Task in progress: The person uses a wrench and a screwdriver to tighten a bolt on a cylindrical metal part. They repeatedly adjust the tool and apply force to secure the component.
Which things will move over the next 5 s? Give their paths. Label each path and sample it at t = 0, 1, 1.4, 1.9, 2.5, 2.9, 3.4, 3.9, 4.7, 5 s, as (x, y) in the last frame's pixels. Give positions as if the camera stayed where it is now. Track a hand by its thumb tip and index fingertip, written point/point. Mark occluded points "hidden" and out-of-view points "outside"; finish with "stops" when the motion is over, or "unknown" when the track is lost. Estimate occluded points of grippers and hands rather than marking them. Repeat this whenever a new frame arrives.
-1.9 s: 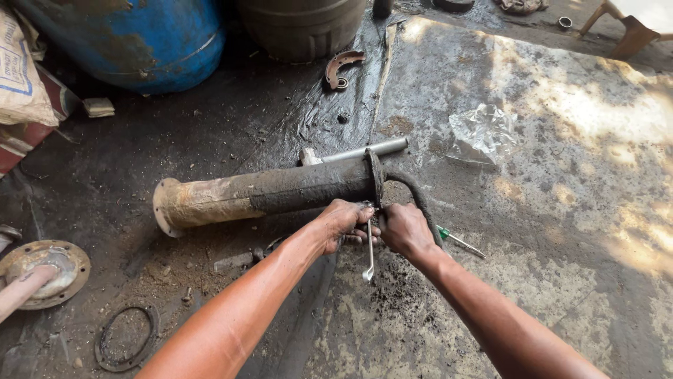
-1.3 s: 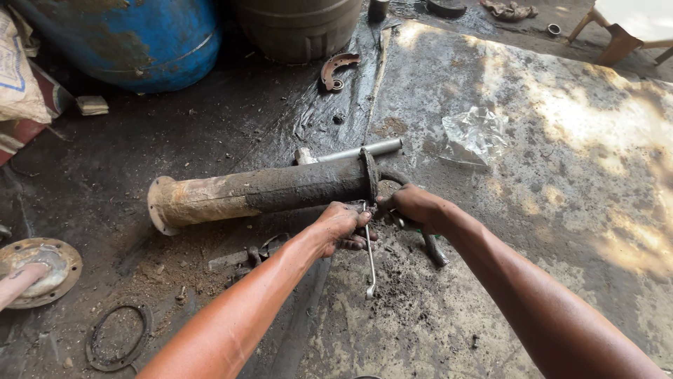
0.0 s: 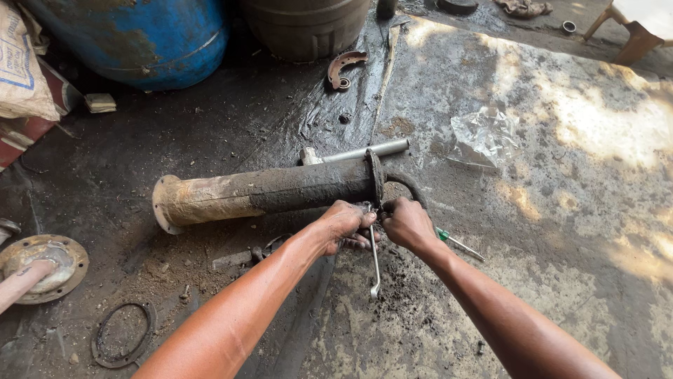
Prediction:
long silver ring wrench: (373, 251) (372, 256) (373, 256) (373, 256) (379, 226) (365, 254) stops
short metal spanner: (383, 214) (394, 212) (400, 202) (396, 200) (375, 224) (362, 239) (372, 245) (376, 241) (394, 205) (391, 208)
left hand: (371, 213)/(376, 222) (371, 217)/(373, 226) (371, 217)/(373, 226) (371, 218)/(374, 227) (374, 203)/(376, 210) (368, 219)/(370, 231) (369, 221)/(370, 230) (369, 220)/(370, 229) (372, 225)/(373, 224) (371, 227)/(369, 221)
right hand: (391, 217)/(383, 212) (383, 202)/(383, 213) (392, 187)/(385, 194) (387, 192)/(381, 199) (385, 209)/(379, 213) (349, 247)/(369, 257) (378, 251)/(388, 254) (392, 253)/(395, 255) (404, 211)/(396, 208) (389, 192)/(399, 203)

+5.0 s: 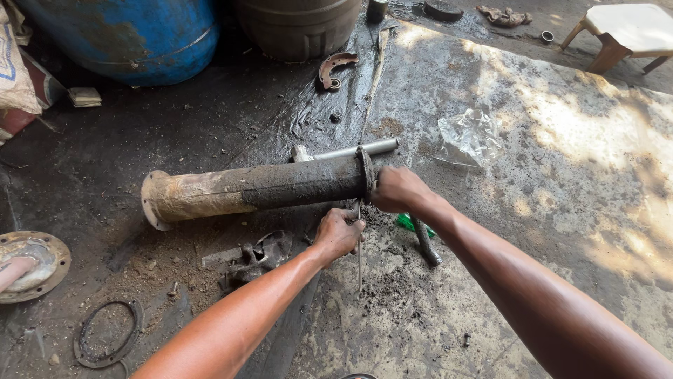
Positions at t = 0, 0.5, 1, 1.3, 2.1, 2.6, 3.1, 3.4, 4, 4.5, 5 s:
long silver ring wrench: (360, 248) (362, 246) (358, 211) (360, 246) (358, 252) (360, 239) (360, 252) (357, 249) (366, 241) (368, 237) (359, 200)
short metal spanner: (382, 205) (378, 209) (373, 213) (394, 212) (378, 212) (367, 212) (373, 196) (377, 187) (376, 204) (375, 216) (374, 210)
left hand: (362, 224)/(360, 218) (355, 210)/(363, 220) (363, 196)/(365, 199) (358, 215)/(362, 222) (361, 228)/(354, 217) (357, 205)/(357, 216) (363, 226)/(361, 216) (360, 227)/(357, 219) (359, 209)/(364, 217) (362, 210)/(363, 211) (357, 193)/(362, 197)
right hand: (380, 189)/(389, 200) (382, 206)/(385, 216) (383, 230)/(382, 219) (399, 223)/(401, 223) (389, 196)/(392, 198) (374, 225)/(377, 228) (402, 199)/(397, 204) (389, 188)/(397, 195) (384, 214)/(388, 223) (386, 228)/(385, 224) (383, 226)/(385, 223)

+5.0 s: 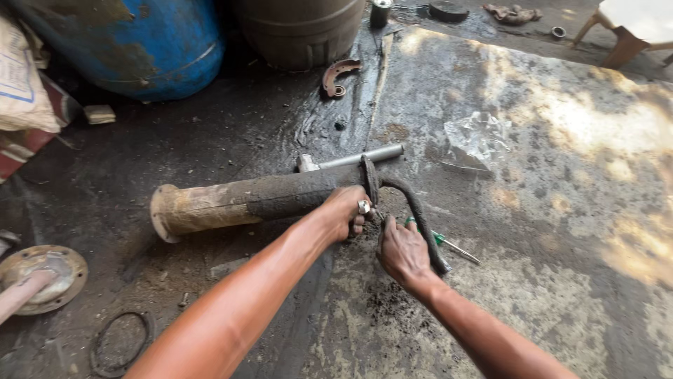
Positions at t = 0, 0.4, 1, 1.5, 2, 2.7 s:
long silver ring wrench: (364, 207) (375, 247) (366, 256) (367, 262) (368, 219) (373, 226)
short metal spanner: (380, 217) (393, 220) hidden hidden (384, 214) (402, 222)
left hand: (361, 201)/(367, 205) (373, 217)/(376, 223) (369, 241)/(362, 223) (370, 242)/(363, 223) (368, 202)/(372, 208) (374, 206)/(371, 215)
right hand: (389, 233)/(391, 229) (405, 230)/(401, 241) (393, 194)/(400, 202) (394, 202)/(400, 210) (394, 228)/(398, 217) (415, 238)/(415, 246)

